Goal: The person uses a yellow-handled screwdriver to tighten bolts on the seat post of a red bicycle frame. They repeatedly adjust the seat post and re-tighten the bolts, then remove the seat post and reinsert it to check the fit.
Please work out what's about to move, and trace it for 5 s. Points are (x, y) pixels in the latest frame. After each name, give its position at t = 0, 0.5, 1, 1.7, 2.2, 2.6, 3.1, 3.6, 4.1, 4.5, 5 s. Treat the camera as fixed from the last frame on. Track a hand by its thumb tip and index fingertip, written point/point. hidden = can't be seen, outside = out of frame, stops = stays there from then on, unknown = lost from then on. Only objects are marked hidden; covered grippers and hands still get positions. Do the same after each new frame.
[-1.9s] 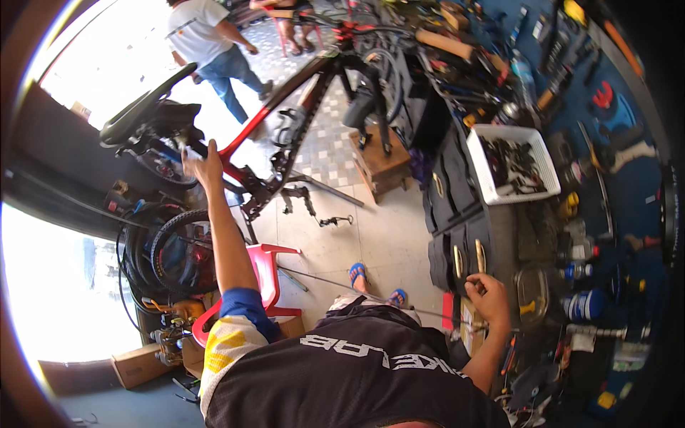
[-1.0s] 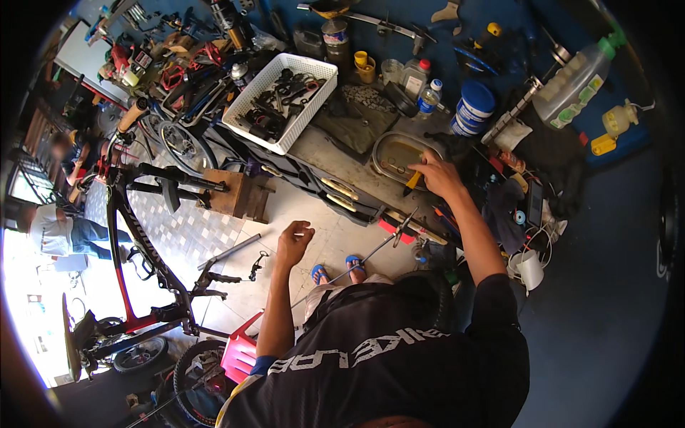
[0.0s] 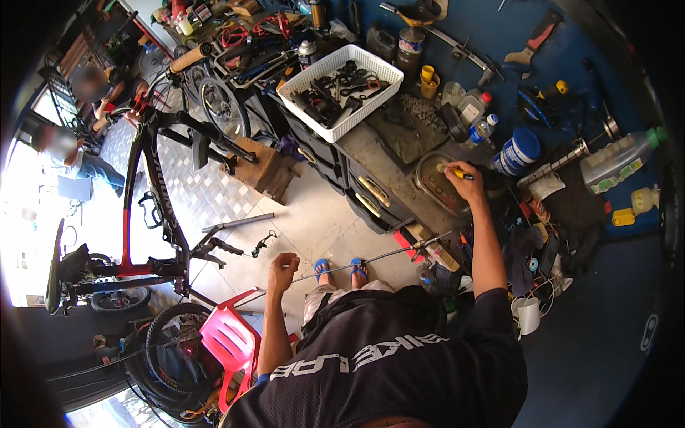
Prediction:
yellow-handled brush: (457, 172) (468, 169) (465, 170) (447, 176) (463, 162) (469, 158) (460, 179) (473, 193) (202, 248) (189, 248) (187, 246)
left hand: (297, 258)/(295, 257) (292, 263)/(290, 263) (298, 256)/(295, 255) (294, 263)/(292, 263) (294, 263)/(292, 263) (293, 268)/(290, 266) (289, 268)/(286, 267) (209, 270)/(205, 267) (138, 219)/(133, 229) stops
right hand: (448, 166)/(452, 165) (465, 156)/(461, 165) (453, 165)/(459, 166) (439, 172)/(445, 165) (460, 153)/(457, 164) (463, 151)/(464, 159) (462, 171)/(465, 170) (489, 170)/(492, 171) (218, 237)/(219, 242) (194, 242)/(195, 247) (191, 242)/(193, 245)

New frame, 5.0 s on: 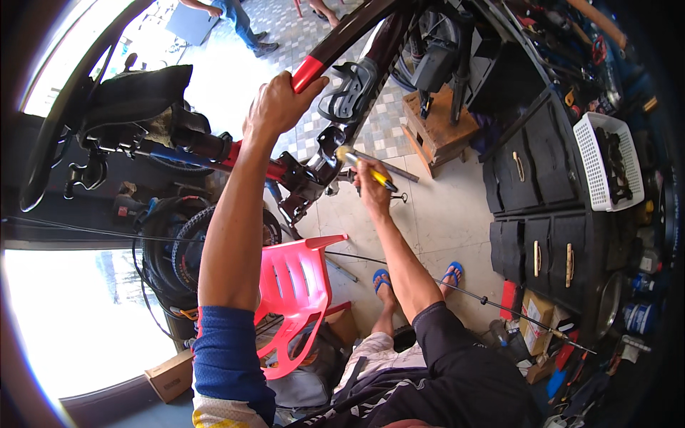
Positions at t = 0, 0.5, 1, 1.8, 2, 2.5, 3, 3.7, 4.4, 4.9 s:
yellow-handled brush: (367, 169) (359, 171) (367, 164) (368, 162) (365, 167) (370, 163) (398, 168) hidden hidden hidden
left hand: (326, 80)/(290, 94) (327, 79)/(292, 90) (328, 80)/(293, 93) (327, 79)/(292, 92) (326, 78)/(292, 92) (327, 81)/(293, 92) (327, 80)/(292, 92) (307, 81)/(281, 86) (323, 81)/(291, 92) (324, 84)/(293, 94)
right hand: (360, 161)/(358, 164) (353, 164)/(355, 161) (360, 155)/(357, 164) (360, 154)/(355, 155) (353, 161)/(351, 160) (356, 158)/(356, 158) (387, 162)/(385, 156) (614, 309)/(617, 306) (366, 179)/(343, 154) (337, 182)/(337, 161)

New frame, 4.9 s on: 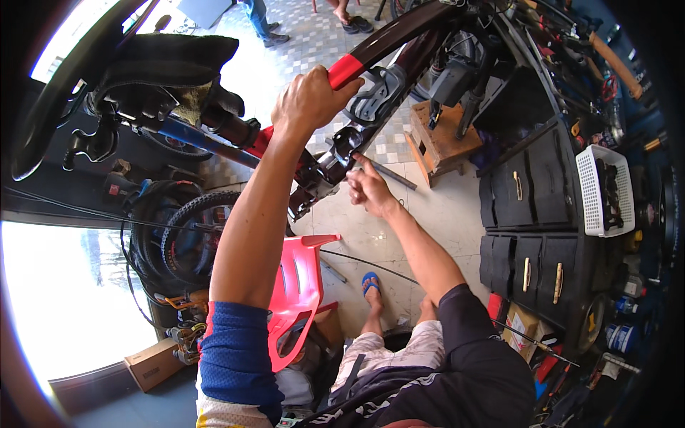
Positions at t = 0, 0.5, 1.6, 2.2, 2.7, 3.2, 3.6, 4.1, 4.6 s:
left hand: (361, 84)/(324, 87) (362, 81)/(326, 87) (366, 82)/(328, 86) (362, 84)/(324, 88) (361, 84)/(324, 89) (360, 86)/(322, 89) (360, 86)/(323, 89) (358, 81)/(320, 83) (349, 98)/(323, 77)
right hand: (348, 181)/(350, 160) (348, 173)/(349, 154) (349, 166)/(354, 157) (346, 168)/(351, 160) (355, 176)/(356, 157) (347, 170)/(348, 160) (399, 205)/(408, 173) (528, 338)/(532, 342) (561, 334)/(554, 328)

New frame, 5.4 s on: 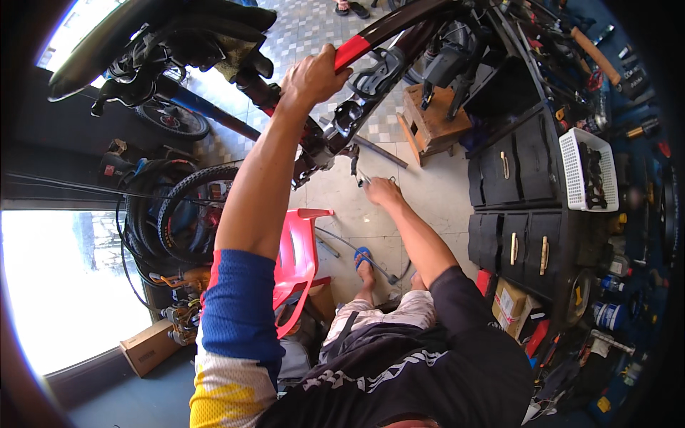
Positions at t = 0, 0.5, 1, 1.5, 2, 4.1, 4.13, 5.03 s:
metal air blow gun with hose: (372, 185) (358, 173) (392, 161) (386, 153) (382, 147) (379, 152) (378, 152) (503, 222)
right hand: (363, 185)/(373, 188) (354, 170)/(363, 176) (386, 163)/(394, 164) (379, 156)/(387, 161) (375, 152)/(383, 157) (374, 152)/(383, 159) (374, 151)/(383, 158) (492, 225)/(503, 219)

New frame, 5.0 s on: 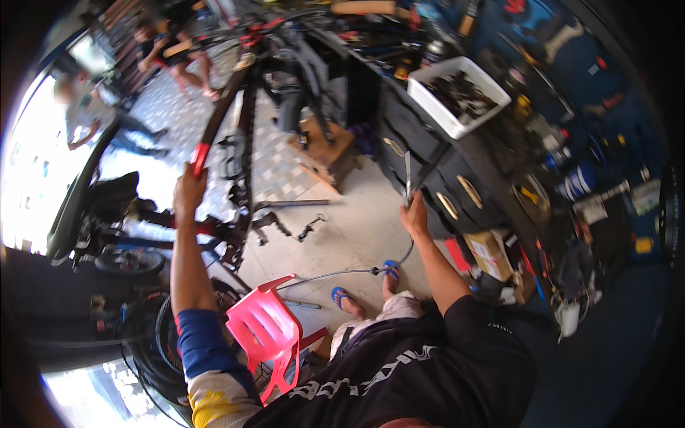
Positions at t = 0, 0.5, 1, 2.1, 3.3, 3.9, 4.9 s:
yellow-handled brush: (529, 196) (529, 196) (529, 196) (551, 191) (556, 194) (556, 214) (557, 193)
metal air blow gun with hose: (408, 196) (474, 187) stops
right hand: (404, 204)/(412, 192) (471, 178)/(471, 181) (533, 197)/(532, 192) (546, 189)/(553, 190) (552, 186)/(551, 193) (551, 207)/(552, 215) (554, 191)/(554, 189)

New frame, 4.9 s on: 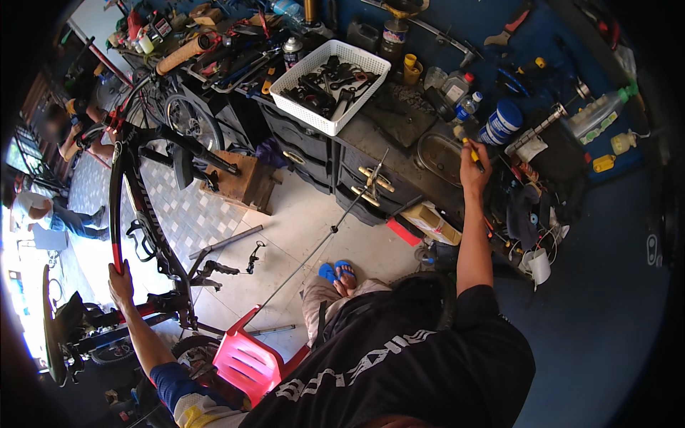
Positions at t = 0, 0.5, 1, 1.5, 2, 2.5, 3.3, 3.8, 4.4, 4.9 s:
yellow-handled brush: (469, 149) (482, 158) (465, 149) (196, 264) (191, 268) (187, 273) (191, 266) (192, 259) (186, 265) (342, 221)
right hand: (467, 145)/(468, 142) (477, 147)/(480, 145) (473, 151)/(468, 148) (192, 261)/(193, 263) (186, 266)/(187, 267) (183, 275)/(181, 269) (184, 264)/(188, 268) (185, 263)/(186, 262) (180, 270)/(180, 266) (344, 226)/(344, 211)

